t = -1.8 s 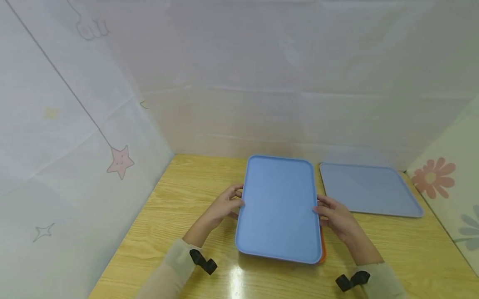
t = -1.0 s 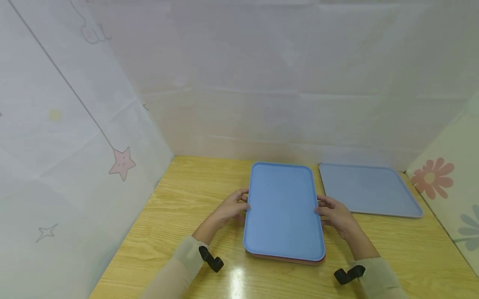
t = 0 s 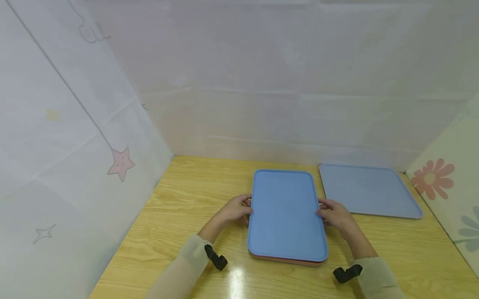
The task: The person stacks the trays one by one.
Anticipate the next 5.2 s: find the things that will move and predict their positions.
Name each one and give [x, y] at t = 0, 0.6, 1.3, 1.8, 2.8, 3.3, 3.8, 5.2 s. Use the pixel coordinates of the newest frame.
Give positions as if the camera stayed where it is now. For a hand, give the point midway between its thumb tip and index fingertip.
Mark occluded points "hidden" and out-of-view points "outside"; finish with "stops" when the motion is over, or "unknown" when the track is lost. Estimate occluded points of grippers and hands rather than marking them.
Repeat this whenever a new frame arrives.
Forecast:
right hand: [312, 206] [312, 209] [328, 207] [385, 210] [395, 215] [398, 208] stops

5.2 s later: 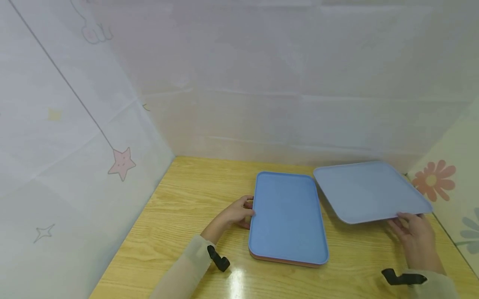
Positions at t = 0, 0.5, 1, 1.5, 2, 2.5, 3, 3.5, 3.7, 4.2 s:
pale lavender tray: [370, 191] [360, 192] [348, 194] [337, 196] [324, 199] [310, 204] [297, 211] [290, 218] [288, 217] hidden
left hand: [249, 205] [249, 205] [249, 205] [249, 205] [249, 206] [246, 191] [250, 186] [253, 189] [252, 191] unknown
right hand: [398, 206] [390, 204] [381, 202] [371, 202] [359, 201] [346, 200] [333, 200] [324, 200] [323, 200] unknown

